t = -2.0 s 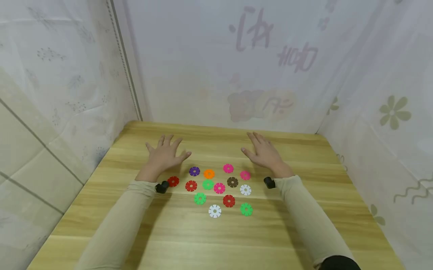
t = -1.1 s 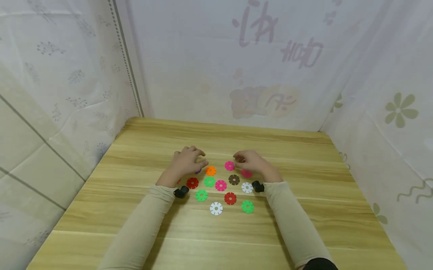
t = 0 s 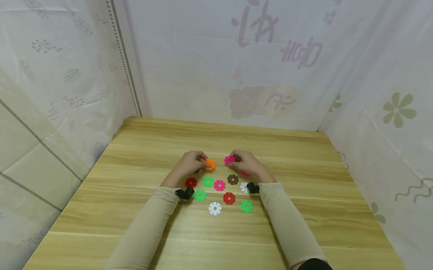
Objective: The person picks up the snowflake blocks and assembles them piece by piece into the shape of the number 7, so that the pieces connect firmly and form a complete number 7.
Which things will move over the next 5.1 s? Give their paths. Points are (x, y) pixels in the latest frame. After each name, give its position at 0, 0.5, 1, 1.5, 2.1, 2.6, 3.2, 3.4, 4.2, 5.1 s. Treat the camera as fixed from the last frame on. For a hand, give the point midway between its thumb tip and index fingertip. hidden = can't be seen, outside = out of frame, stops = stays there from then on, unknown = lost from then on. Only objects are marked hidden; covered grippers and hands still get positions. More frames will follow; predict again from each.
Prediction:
orange snowflake block: (210, 164) (215, 152) (215, 152) (214, 151) (214, 152) (214, 152) (214, 153) (214, 152) (213, 152) (211, 151)
deep pink snowflake block: (229, 160) (227, 152) (227, 151) (225, 151) (223, 151) (224, 151) (223, 152) (223, 153) (222, 152) (219, 150)
left hand: (203, 164) (207, 151) (208, 149) (206, 149) (206, 149) (206, 150) (205, 150) (206, 150) (206, 150) (204, 148)
right hand: (224, 163) (222, 155) (220, 153) stops

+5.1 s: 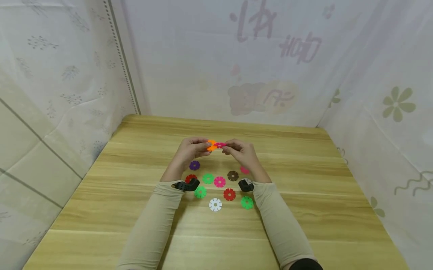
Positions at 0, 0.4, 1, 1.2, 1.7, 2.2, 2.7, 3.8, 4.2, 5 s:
orange snowflake block: (212, 146) (208, 145) (205, 144) (204, 144) (203, 145) hidden hidden (203, 145) (201, 145) hidden
light pink snowflake block: (244, 170) (244, 170) (244, 170) (245, 168) (245, 169) (244, 158) (235, 146) (223, 146) stops
right hand: (218, 147) (217, 149) (238, 164) (240, 169) (239, 169) (237, 162) (227, 148) (219, 144) (218, 143) (216, 144)

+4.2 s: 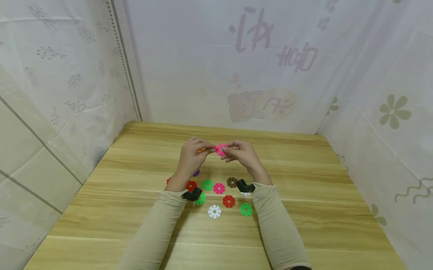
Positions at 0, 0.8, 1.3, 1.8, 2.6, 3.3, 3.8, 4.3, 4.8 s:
brown snowflake block: (232, 182) (232, 182) (232, 182) (232, 182) (232, 182) (231, 181) (230, 166) (227, 151) (226, 149)
right hand: (217, 149) (215, 149) (214, 150) (215, 150) (218, 156) (224, 183) (223, 169) (221, 152) (219, 152)

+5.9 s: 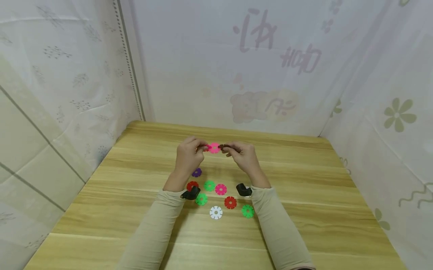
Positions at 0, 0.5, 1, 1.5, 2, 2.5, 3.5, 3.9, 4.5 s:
right hand: (218, 148) (217, 148) (217, 149) (217, 149) (216, 149) (216, 150) (212, 186) (214, 194) (216, 186)

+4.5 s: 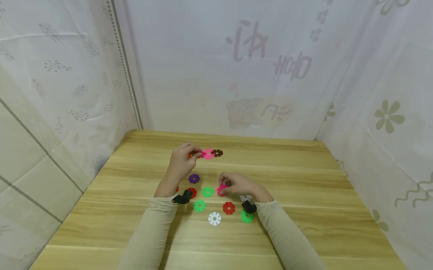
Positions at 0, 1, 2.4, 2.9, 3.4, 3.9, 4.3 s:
bright pink snowflake block: (222, 189) (226, 166) (227, 156) (227, 157) (228, 156) stops
right hand: (214, 191) (219, 168) (221, 156) (219, 156) (220, 155) stops

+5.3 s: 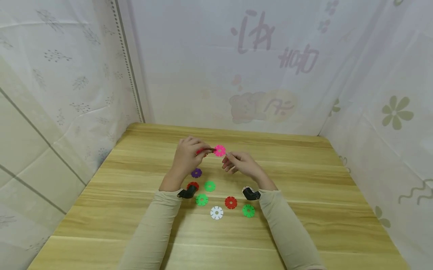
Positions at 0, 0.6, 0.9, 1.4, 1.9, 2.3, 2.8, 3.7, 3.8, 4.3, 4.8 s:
green snowflake block: (210, 186) (210, 186) (210, 184) (214, 181) (222, 163) (226, 152) (224, 150) (224, 147) (224, 146) (224, 145) (225, 141)
right hand: (219, 160) (200, 184) (201, 185) (206, 184) (215, 167) (219, 155) (218, 152) (219, 149) (219, 148) (219, 147) (220, 144)

